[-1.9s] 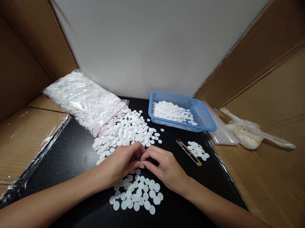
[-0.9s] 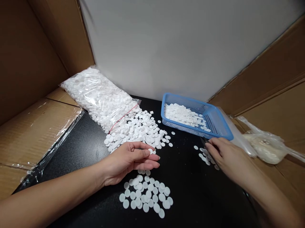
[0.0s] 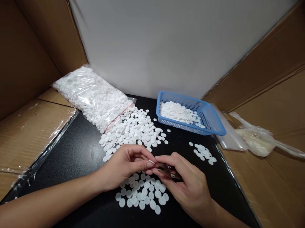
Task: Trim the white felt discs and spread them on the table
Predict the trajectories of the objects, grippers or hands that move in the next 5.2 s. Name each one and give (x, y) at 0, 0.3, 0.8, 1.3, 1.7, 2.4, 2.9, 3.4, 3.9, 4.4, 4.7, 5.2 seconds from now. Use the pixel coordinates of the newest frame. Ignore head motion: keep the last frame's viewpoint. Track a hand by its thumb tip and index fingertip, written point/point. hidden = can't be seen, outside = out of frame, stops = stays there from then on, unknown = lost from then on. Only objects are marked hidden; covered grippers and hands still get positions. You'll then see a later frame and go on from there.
metal thread snips: (170, 170) (168, 168) (158, 161) (158, 162) (158, 163) (158, 163) (157, 163) (170, 155) (179, 149) (186, 155) stops
white felt disc: (152, 161) (152, 160) (149, 156) (150, 158) (151, 160) (151, 160) (151, 160) (151, 161) hidden hidden hidden hidden
left hand: (160, 163)/(157, 164) (159, 162)/(156, 163) (157, 156)/(156, 159) (155, 153)/(156, 162) (157, 155)/(159, 163) (155, 155)/(159, 164) (156, 157)/(160, 165) (158, 163)/(160, 163) (136, 164)/(149, 163) (139, 160)/(139, 167) (127, 135)/(125, 140) (133, 143)/(133, 146)
right hand: (157, 168)/(155, 161) (166, 171)/(157, 148) (163, 162)/(152, 145) (163, 162)/(151, 147) (163, 163)/(150, 148) (162, 163)/(150, 150) (163, 163)/(149, 150) (168, 153)/(158, 140) (176, 147)/(175, 148) (152, 149)/(153, 149) (148, 148)/(150, 151) (146, 161)/(152, 165)

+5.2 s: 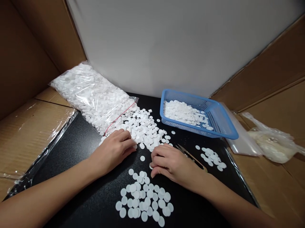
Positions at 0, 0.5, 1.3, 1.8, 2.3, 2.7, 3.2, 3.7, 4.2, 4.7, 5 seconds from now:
left hand: (135, 147)/(134, 149) (130, 154)/(137, 152) (133, 165)/(134, 162) (134, 148)/(135, 148) (133, 157)/(133, 160) (127, 143)/(131, 149) (130, 168)/(136, 167) (142, 149)/(140, 147) (140, 147)/(139, 150) (133, 145)/(140, 148) (128, 138)/(136, 142)
right hand: (149, 167)/(155, 171) (156, 161)/(141, 163) (151, 159)/(154, 166) (147, 148)/(144, 152) (154, 152)/(153, 157) (149, 160)/(142, 165) (148, 149)/(144, 145) (149, 146)/(147, 149) (147, 155)/(145, 160) (152, 154)/(147, 158) (157, 148)/(153, 150)

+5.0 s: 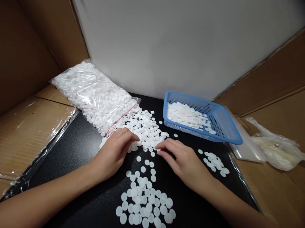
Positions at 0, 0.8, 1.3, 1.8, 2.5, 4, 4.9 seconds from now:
left hand: (130, 140)/(138, 144) (140, 147)/(146, 148) (143, 145)/(141, 147) (139, 151)/(136, 156) (134, 148)/(140, 149) (144, 150)/(141, 151) (131, 147)/(135, 151)
right hand: (160, 151)/(155, 153) (154, 151)/(152, 156) (150, 162)/(151, 169) (152, 145)/(150, 150) (156, 158)/(151, 158) (153, 151)/(150, 155) (147, 159)/(140, 158)

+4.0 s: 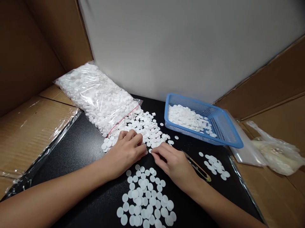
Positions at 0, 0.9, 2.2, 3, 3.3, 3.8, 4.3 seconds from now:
metal thread snips: (196, 167) (196, 167) (196, 167) (194, 165) (192, 165) (191, 162) (196, 161)
white felt disc: hidden hidden (162, 176) (156, 174) (154, 173) (155, 177) hidden
left hand: (145, 151)/(143, 152) (133, 148)/(136, 152) (167, 173)/(161, 173) (139, 158)/(142, 164) (155, 169)/(150, 173) (154, 173)/(149, 177) (159, 186)/(157, 188)
right hand: (155, 152)/(152, 157) (148, 160)/(141, 159) (158, 175)/(161, 177) (189, 156)/(197, 159) (185, 160)/(191, 162) (184, 160)/(195, 166) (160, 184)/(162, 195)

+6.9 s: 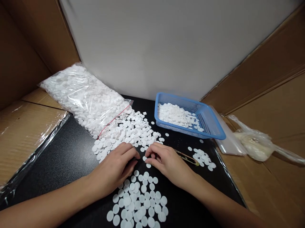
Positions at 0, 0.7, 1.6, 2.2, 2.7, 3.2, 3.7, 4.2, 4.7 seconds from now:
metal thread snips: (185, 157) (184, 157) (173, 163) (156, 176) (154, 177) (153, 179) (153, 180) (153, 180) (175, 158)
white felt disc: hidden hidden (147, 169) (142, 167) (144, 171) (145, 174) (145, 175) (145, 176) (143, 180)
left hand: (133, 161)/(139, 162) (144, 160)/(146, 159) (151, 169)/(148, 166) (150, 165)/(149, 155) (150, 170)/(150, 157) (149, 176)/(152, 160) (150, 177)/(152, 161) (149, 178)/(152, 162) (140, 178)/(144, 184)
right hand: (148, 158)/(148, 159) (172, 154)/(177, 156) (163, 163)/(155, 146) (158, 176)/(147, 154) (158, 176)/(145, 158) (157, 178)/(144, 162) (157, 179)/(144, 163) (158, 179)/(144, 163) (165, 152)/(165, 158)

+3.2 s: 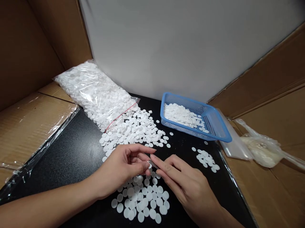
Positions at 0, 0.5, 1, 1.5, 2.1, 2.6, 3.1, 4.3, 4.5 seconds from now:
metal thread snips: (158, 169) (158, 169) (158, 170) (179, 153) (160, 146) (150, 152) (155, 151) (156, 152) (157, 149)
white felt disc: (150, 165) (150, 166) (150, 166) (146, 172) hidden hidden hidden hidden hidden
left hand: (154, 167)/(157, 153) (154, 168)/(156, 154) (153, 168)/(157, 155) (144, 169)/(147, 175) (138, 163)/(143, 169) (129, 142)/(131, 144) (134, 149)/(133, 154) (136, 151)/(135, 155) (135, 154)/(134, 156)
right hand: (161, 170)/(149, 155) (161, 170)/(149, 155) (162, 170)/(148, 155) (169, 148)/(169, 154) (156, 148)/(152, 149) (142, 156)/(147, 160) (154, 153)/(155, 158) (149, 153)/(152, 159) (153, 148)/(145, 153)

